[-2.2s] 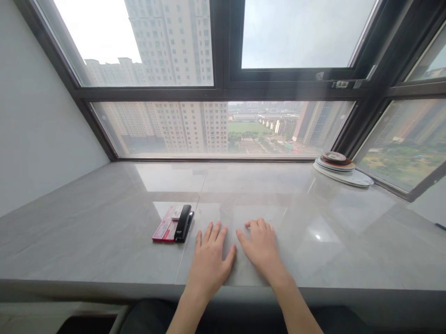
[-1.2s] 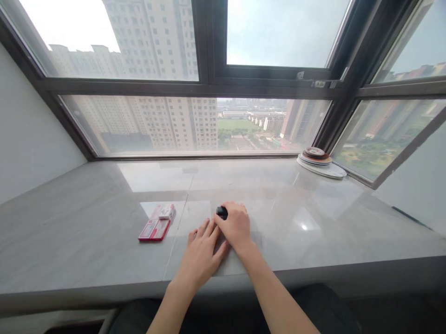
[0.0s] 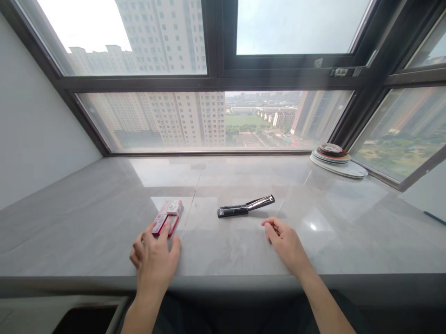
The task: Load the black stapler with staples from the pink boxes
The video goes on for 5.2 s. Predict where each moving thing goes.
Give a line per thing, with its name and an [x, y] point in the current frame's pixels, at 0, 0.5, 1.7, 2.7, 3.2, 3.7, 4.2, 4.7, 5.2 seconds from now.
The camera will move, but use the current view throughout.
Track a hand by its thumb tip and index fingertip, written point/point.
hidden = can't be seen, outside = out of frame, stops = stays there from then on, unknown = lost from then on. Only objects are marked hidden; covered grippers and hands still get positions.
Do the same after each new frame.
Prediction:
black stapler: [246, 208] [246, 208] [246, 208] [247, 211] [248, 213] [247, 215] [251, 214] [230, 214] [259, 220]
pink staple box: [170, 225] [238, 236] [245, 235] [237, 236] [237, 236] [237, 236] [237, 236] [237, 236] [241, 242]
left hand: [176, 235]/[173, 225] [231, 243]/[235, 224] [231, 241]/[233, 224] [227, 222]/[226, 215] [228, 224]/[226, 215] [228, 224]/[225, 216] [228, 224]/[226, 216] [227, 225]/[225, 216] [226, 245]/[251, 238]
right hand: [267, 226]/[264, 230] [245, 231]/[249, 243] [255, 233]/[254, 228] [230, 234]/[229, 236] [234, 215]/[233, 215] [238, 215]/[237, 221] [268, 211]/[268, 215] [229, 217]/[232, 213] [253, 213]/[258, 216]

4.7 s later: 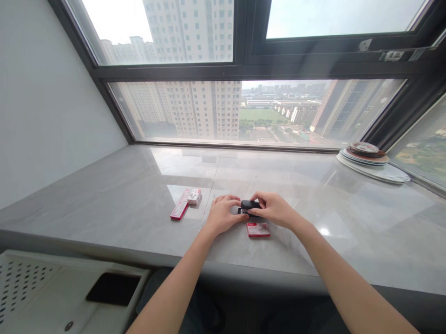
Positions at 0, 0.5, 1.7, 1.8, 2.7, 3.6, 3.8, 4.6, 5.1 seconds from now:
black stapler: [251, 207] [281, 216] [267, 223] [267, 223] [271, 225] [272, 223] [272, 223] stops
pink staple box: [259, 229] [267, 235] [275, 240] [275, 240] [275, 240] [275, 240] [276, 241] [280, 245] [273, 244]
pink staple box: [179, 211] [179, 211] [190, 219] [203, 225] [258, 230] [259, 230] [259, 232] [261, 240] [260, 240]
pink staple box: [185, 197] [185, 197] [185, 197] [185, 197] [185, 197] [245, 225] [260, 228] stops
small white patterned box: [194, 197] [194, 197] [194, 197] [194, 197] [194, 197] [194, 197] [194, 197] [238, 202] [250, 208]
left hand: [248, 217]/[245, 209] [248, 236]/[276, 232] [197, 221]/[189, 207] [210, 229]/[205, 213] [258, 231]/[255, 208] [245, 238]/[244, 219] [264, 242]/[263, 219] [238, 196]/[237, 202] [253, 206]/[251, 209]
right hand: [252, 210]/[253, 205] [276, 208]/[280, 212] [266, 215]/[267, 212] [266, 216]/[267, 214] [267, 217]/[268, 218] [268, 216]/[268, 218] [268, 216]/[267, 217] [262, 248]/[264, 221] [261, 247]/[260, 222]

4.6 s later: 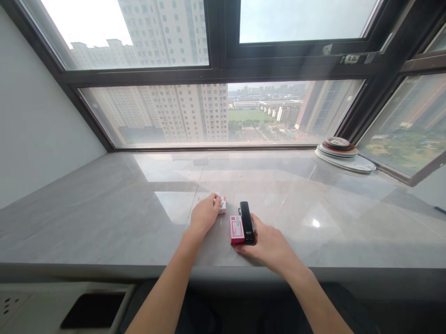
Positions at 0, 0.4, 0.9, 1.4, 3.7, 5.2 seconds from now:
black stapler: [247, 223] [246, 222] [306, 207] [329, 209] stops
pink staple box: [238, 243] [236, 242] [305, 227] [327, 225] [320, 223] [320, 223]
pink staple box: [237, 239] [236, 239] [304, 224] [326, 223] [320, 219] [320, 219]
pink staple box: [237, 228] [237, 227] [303, 215] [324, 215] [319, 214] [319, 214]
small white patterned box: [221, 204] [232, 208] [292, 198] [311, 196] [305, 200] [305, 200]
left hand: [218, 198]/[219, 204] [232, 206]/[232, 210] [290, 199]/[278, 186] [311, 192]/[293, 188] [231, 236]/[245, 243] [230, 226]/[228, 209]
right hand: [241, 247]/[243, 220] [239, 246]/[240, 221] [304, 228]/[302, 220] [331, 227]/[329, 210] [258, 228]/[257, 210] unknown

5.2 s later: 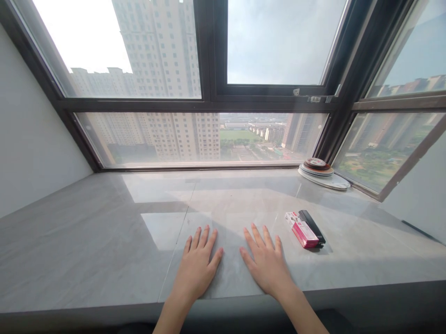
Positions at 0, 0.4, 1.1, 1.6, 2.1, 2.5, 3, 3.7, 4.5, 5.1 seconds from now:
black stapler: [312, 227] [312, 227] [312, 227] [291, 229] [232, 235] [234, 234] [234, 234] [239, 235] [237, 242] [241, 241]
pink staple box: [307, 241] [307, 241] [307, 241] [283, 243] [260, 244] [241, 244] [217, 245] [217, 243] [228, 265] [225, 264]
pink staple box: [306, 238] [306, 238] [306, 238] [283, 239] [247, 239] [218, 239] [194, 227] stops
pink staple box: [305, 232] [305, 232] [305, 232] [283, 233] [219, 242] [215, 235] [180, 226] [168, 251] stops
small white patterned box: [292, 219] [292, 219] [292, 219] [275, 219] [219, 221] stops

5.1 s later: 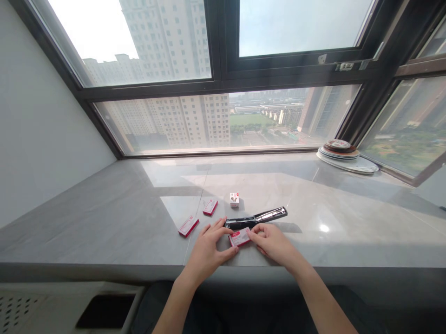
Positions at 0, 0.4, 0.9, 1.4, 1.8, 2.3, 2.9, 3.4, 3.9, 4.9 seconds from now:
black stapler: [256, 219] [256, 219] [256, 219] [256, 219] [256, 219] [256, 219] [256, 219] [253, 220] [235, 220] [246, 221]
left hand: [236, 248]/[235, 235] [235, 248]/[234, 237] [235, 247]/[235, 227] [231, 246]/[233, 226] [229, 243]/[232, 226] [228, 229]/[228, 241] [233, 231]/[233, 238] [241, 237]/[239, 225] [246, 248]/[247, 235] [228, 215]/[223, 198]
right hand: [246, 230]/[250, 240] [257, 230]/[263, 237] [239, 221]/[237, 223] [227, 218]/[229, 219] [234, 237]/[235, 241] [254, 230]/[258, 240] [257, 233]/[265, 244] [270, 214]/[266, 210] [233, 221]/[239, 218] [242, 217]/[240, 212]

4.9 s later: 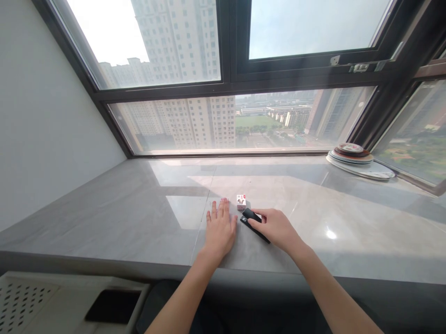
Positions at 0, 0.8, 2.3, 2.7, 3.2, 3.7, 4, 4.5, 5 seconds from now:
black stapler: [255, 225] [213, 221] [195, 215] stops
small white patterned box: [241, 201] [204, 208] [187, 204] stops
left hand: [236, 218]/[231, 200] [205, 221]/[210, 209] [183, 215]/[185, 202] [173, 212]/[173, 198] [248, 229]/[242, 210] [247, 229]/[242, 210] [248, 231]/[242, 211] stops
right hand: [252, 220]/[249, 215] [213, 218]/[210, 214] [261, 228]/[261, 211] stops

